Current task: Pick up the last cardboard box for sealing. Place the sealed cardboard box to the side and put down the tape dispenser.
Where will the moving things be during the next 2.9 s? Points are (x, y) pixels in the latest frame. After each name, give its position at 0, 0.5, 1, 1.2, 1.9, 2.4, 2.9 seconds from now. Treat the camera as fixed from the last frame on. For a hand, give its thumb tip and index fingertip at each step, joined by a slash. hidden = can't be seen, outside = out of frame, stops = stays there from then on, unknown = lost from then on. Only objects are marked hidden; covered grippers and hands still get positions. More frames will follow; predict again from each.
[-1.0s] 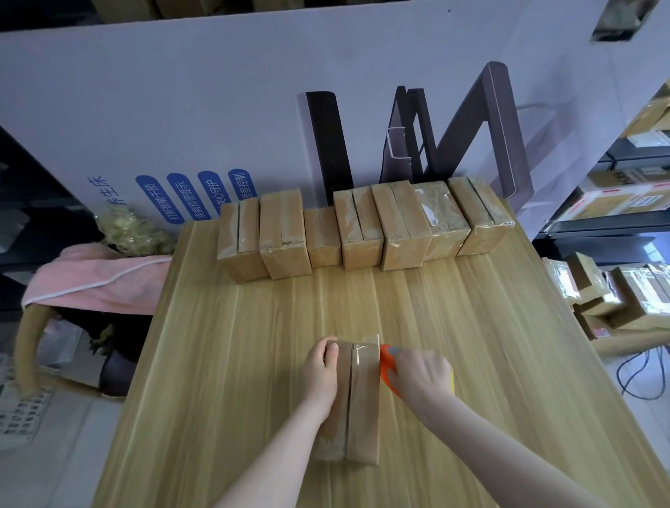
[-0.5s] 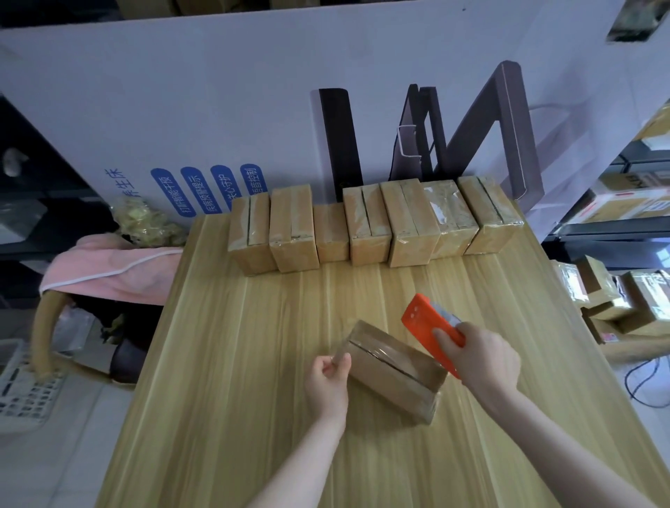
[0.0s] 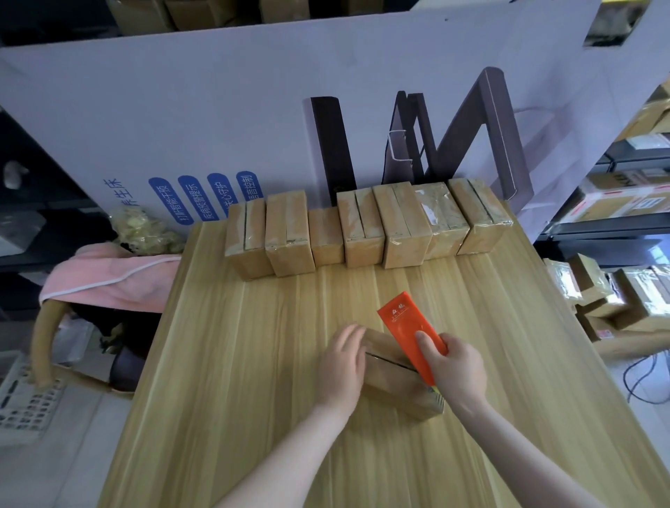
small brown cardboard box: (396, 375) (400, 373) (383, 372) (316, 359) (168, 247) (200, 239) (206, 242)
orange tape dispenser: (412, 335) (428, 334) (420, 333) (386, 323) (296, 306) (308, 311) (317, 324)
left hand: (362, 343)/(363, 325) (380, 339)/(367, 316) (369, 352)/(350, 340) (294, 352)/(266, 356) (149, 251)/(152, 274) (187, 249)/(187, 264) (254, 341)/(258, 334)
right hand: (423, 332)/(431, 359) (439, 331)/(443, 360) (429, 327)/(431, 357) (394, 318)/(397, 346) (302, 303)/(304, 325) (316, 314)/(320, 323) (318, 337)/(325, 333)

